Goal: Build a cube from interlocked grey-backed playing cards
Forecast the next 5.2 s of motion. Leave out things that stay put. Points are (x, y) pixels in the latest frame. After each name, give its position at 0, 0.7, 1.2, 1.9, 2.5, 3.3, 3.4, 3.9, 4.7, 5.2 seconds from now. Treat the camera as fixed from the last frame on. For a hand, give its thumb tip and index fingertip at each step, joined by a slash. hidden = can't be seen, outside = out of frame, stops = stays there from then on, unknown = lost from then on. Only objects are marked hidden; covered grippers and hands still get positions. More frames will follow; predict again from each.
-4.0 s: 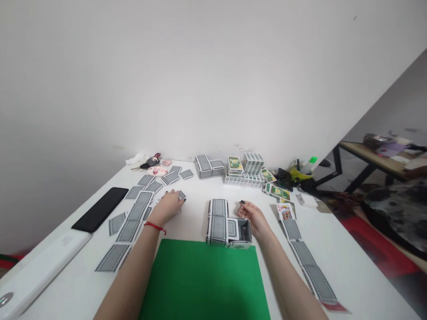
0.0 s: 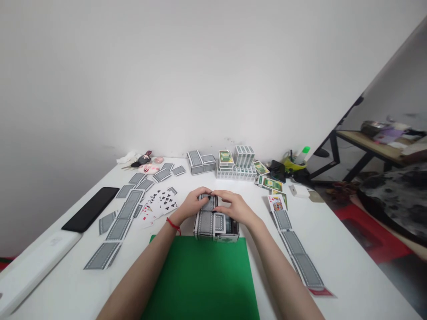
left hand: (206, 199)/(213, 196) (210, 205)/(217, 198) (211, 210)/(215, 201) (208, 212)/(209, 198) (203, 204)/(206, 198) (203, 205)/(205, 199) (203, 204)/(205, 199) (203, 204)/(205, 199) (203, 204)/(205, 198) (203, 204)/(205, 195)
right hand: (215, 210)/(210, 193) (218, 204)/(217, 186) (218, 200)/(222, 200) (220, 196)/(221, 199) (219, 196)/(221, 201) (218, 199)/(223, 202) (218, 198)/(222, 202) (218, 194)/(222, 202) (217, 197)/(220, 201) (221, 199)/(221, 198)

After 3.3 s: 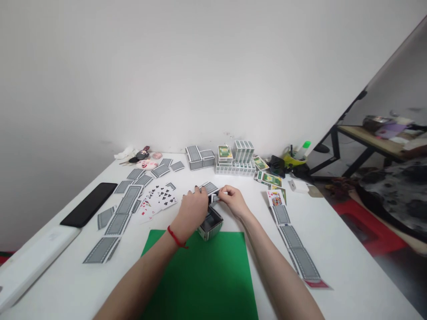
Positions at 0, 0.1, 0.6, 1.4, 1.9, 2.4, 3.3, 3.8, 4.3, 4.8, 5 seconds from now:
left hand: (201, 200)/(204, 194) (201, 200)/(204, 195) (201, 199)/(203, 194) (202, 199)/(203, 193) (202, 200)/(204, 190) (203, 200)/(205, 191) (203, 201)/(205, 191) (203, 201)/(205, 191) (206, 204)/(207, 194) (206, 193)/(206, 185) (207, 193)/(207, 186)

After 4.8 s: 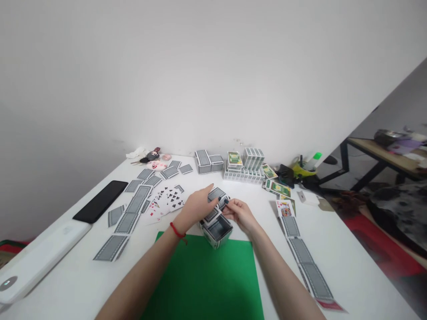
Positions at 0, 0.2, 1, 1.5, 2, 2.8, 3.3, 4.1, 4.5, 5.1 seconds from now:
right hand: (227, 202)/(229, 207) (225, 203)/(228, 209) (222, 205)/(223, 199) (221, 211)/(219, 193) (221, 212)/(218, 203) (221, 202)/(219, 198) (222, 203)/(220, 199) (221, 208)/(218, 197) (220, 206)/(218, 197) (221, 205)/(217, 198)

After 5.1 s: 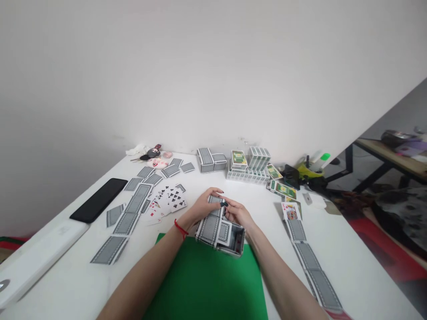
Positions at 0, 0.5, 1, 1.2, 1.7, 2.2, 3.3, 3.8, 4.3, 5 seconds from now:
box structure of interlocked grey-backed cards: (220, 228) (221, 229) (222, 227) (224, 228) (225, 227) (225, 229) (221, 201) (220, 200) (221, 210) (217, 220)
left hand: (222, 205)/(222, 194) (212, 199)/(213, 188) (215, 197)/(219, 200) (215, 198)/(220, 199) (214, 198)/(218, 198) (220, 204)/(224, 201) (212, 201)/(217, 198) (207, 197)/(211, 193) (208, 201)/(213, 198) (220, 204)/(226, 194)
right hand: (224, 206)/(220, 198) (224, 204)/(219, 198) (222, 209)/(228, 215) (222, 211)/(229, 215) (222, 214)/(230, 219) (224, 215)/(229, 216) (230, 217)/(223, 196) unknown

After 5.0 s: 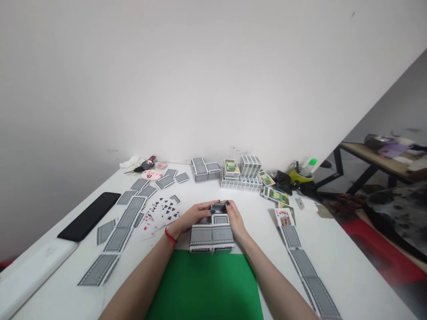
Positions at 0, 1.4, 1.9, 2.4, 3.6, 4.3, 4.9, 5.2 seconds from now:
box structure of interlocked grey-backed cards: (212, 230) (220, 214) (219, 215) (219, 217) stops
left hand: (214, 214)/(221, 204) (191, 193)/(197, 190) (195, 191)/(207, 194) (193, 190)/(207, 194) (212, 219)/(215, 220) (207, 205)/(211, 209) (207, 205)/(208, 206) (207, 204)/(208, 197)
right hand: (227, 203)/(222, 205) (241, 205)/(240, 196) (226, 203)/(226, 194) (225, 205)/(224, 195) (227, 206)/(225, 195) (225, 208)/(224, 197) stops

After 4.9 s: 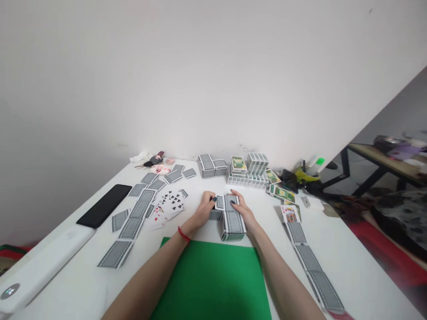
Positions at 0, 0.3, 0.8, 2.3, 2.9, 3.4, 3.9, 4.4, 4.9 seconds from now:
grey-backed playing card: (173, 177) (173, 177) (175, 175) (206, 200) (207, 202) (203, 194) (206, 201) (214, 205) (214, 201)
left hand: (215, 199)/(215, 200) (215, 198)/(215, 192) (180, 183)/(177, 175) (198, 209)/(209, 192) (204, 204)/(209, 194) (197, 194)/(205, 186) (202, 197)/(202, 193) (210, 199)/(211, 197) (208, 195)/(208, 194)
right hand: (233, 203)/(232, 191) (232, 203)/(232, 192) (232, 204)/(232, 195) (232, 202)/(230, 197) (239, 195)/(229, 197) stops

